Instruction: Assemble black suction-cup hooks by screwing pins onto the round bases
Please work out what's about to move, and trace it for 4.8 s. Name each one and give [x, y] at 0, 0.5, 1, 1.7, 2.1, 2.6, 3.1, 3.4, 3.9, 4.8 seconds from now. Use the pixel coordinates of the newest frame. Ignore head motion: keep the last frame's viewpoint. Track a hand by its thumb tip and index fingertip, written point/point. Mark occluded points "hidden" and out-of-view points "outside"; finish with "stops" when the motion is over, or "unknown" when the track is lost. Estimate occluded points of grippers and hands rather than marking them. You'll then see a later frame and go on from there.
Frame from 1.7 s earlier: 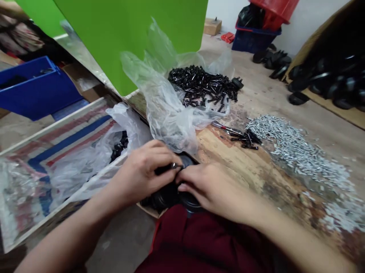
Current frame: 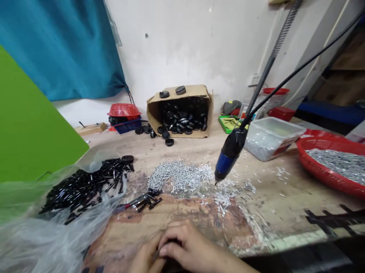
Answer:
bunch of small silver washers: [225, 195] [220, 191] [223, 194] [225, 197] [221, 191] [220, 193] [225, 193] [223, 187] [226, 189] [228, 194]
left hand: [166, 256]/[178, 243] [154, 194]/[152, 190] [164, 194]/[162, 188] [204, 164]/[203, 161] unknown
right hand: [161, 252]/[157, 255] [203, 177]/[201, 172] [209, 184]/[201, 175] [233, 196]/[229, 186] [228, 167]/[226, 163] [223, 175]/[220, 173] [225, 162]/[225, 158] [238, 154]/[239, 150] [225, 165]/[221, 160] [237, 183]/[233, 180]

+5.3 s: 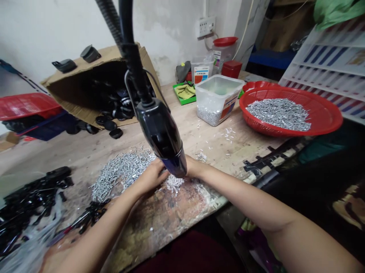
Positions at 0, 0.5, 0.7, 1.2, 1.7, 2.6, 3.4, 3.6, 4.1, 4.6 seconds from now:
bunch of small silver washers: [175, 182] [178, 183] [175, 186] [161, 188] [152, 181] [156, 180] [160, 182] [164, 182] [155, 189] [152, 189]
left hand: [170, 172]/[171, 171] [174, 179]/[177, 175] [169, 186]/[171, 185] [151, 214]/[154, 201] [156, 212]/[158, 200] [147, 174]/[153, 168] [142, 176]/[149, 173] [153, 177]/[158, 174] [138, 188]/[145, 185] [132, 213]/[137, 208]

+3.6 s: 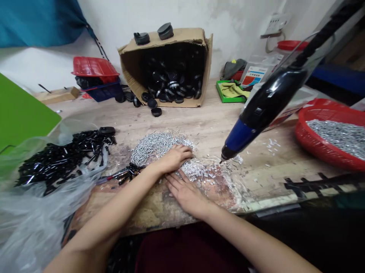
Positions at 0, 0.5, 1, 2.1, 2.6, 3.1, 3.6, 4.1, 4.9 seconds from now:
bunch of small silver washers: [193, 168] [185, 170] [182, 170] [183, 169] [183, 168] [189, 168] [185, 170] [186, 170] [179, 172]
left hand: [189, 159]/[192, 158] [177, 164]/[181, 163] [169, 183]/[172, 181] [162, 174]/[163, 173] [162, 172]/[164, 172] [158, 172]/[158, 173] [147, 178]/[149, 175] [140, 185]/[142, 181] [152, 166]/[153, 167]
right hand: [170, 194]/[165, 182] [192, 188]/[189, 173] [196, 185]/[193, 179] [179, 195]/[180, 189] [184, 183]/[182, 185] [162, 172]/[161, 177] [157, 180]/[154, 182] [156, 181]/[153, 183] [157, 160]/[155, 161]

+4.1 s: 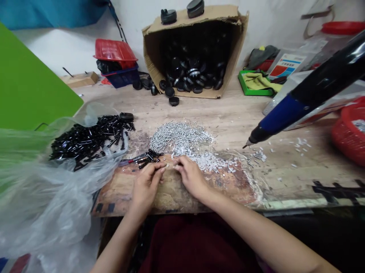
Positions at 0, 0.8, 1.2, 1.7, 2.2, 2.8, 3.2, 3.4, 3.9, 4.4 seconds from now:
bunch of small silver washers: [205, 161] [196, 163] [196, 163] [196, 163] [196, 163] [196, 163] [196, 163] [196, 163] [196, 163] [202, 161]
left hand: [163, 170]/[164, 166] [171, 154]/[171, 155] [167, 146]/[169, 145] [171, 142]/[169, 143] [183, 145]/[179, 148] [183, 148]/[183, 149] [189, 147]/[183, 150] [184, 148]/[180, 152] [192, 161]/[190, 161] [192, 161]/[191, 163]
right hand: [177, 168]/[175, 170] [177, 148]/[174, 149] [173, 145]/[172, 146] [181, 140]/[181, 141] [198, 147]/[200, 146] [210, 139]/[204, 145] [195, 156]/[193, 156] [192, 155]/[192, 155] [217, 146]/[211, 152] [212, 171]/[210, 170]

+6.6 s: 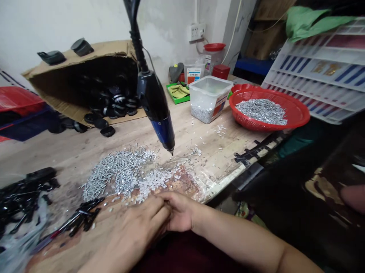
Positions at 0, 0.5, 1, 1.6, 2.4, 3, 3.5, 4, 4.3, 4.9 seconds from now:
bunch of small silver washers: [153, 181] [153, 181] [153, 181] [156, 179] [162, 176] [155, 177] [152, 187] stops
bunch of round black bases: [116, 105] [116, 105] [116, 105] [116, 105] [116, 105] [116, 105] [116, 105] [116, 105] [114, 110] [114, 120]
left hand: [163, 221]/[172, 218] [172, 231]/[187, 218] [149, 241]/[159, 235] [151, 191]/[154, 191] [160, 187]/[160, 179] [141, 192]/[146, 187] [102, 157]/[106, 157] [91, 116]/[87, 111] [98, 110]/[91, 108] [102, 116]/[104, 116]
right hand: [150, 199]/[155, 207] [196, 163]/[195, 174] [193, 143]/[193, 145] [205, 150]/[201, 145] [167, 187]/[166, 186] [154, 189]/[150, 193] [118, 144]/[116, 146] [120, 102]/[128, 98] [117, 96]/[127, 93] [109, 110]/[111, 109]

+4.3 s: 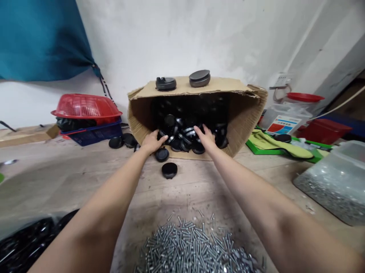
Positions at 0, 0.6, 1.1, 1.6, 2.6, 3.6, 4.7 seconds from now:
bunch of round black bases: [180, 140] [178, 152] [180, 177] [186, 173] stops
left hand: [167, 137]/[159, 132] [172, 147]/[170, 146] [179, 177]/[176, 174] [172, 215]/[169, 202] unknown
right hand: [196, 128]/[203, 125] [183, 143]/[182, 140] [184, 162]/[185, 160] [187, 243]/[190, 220] unknown

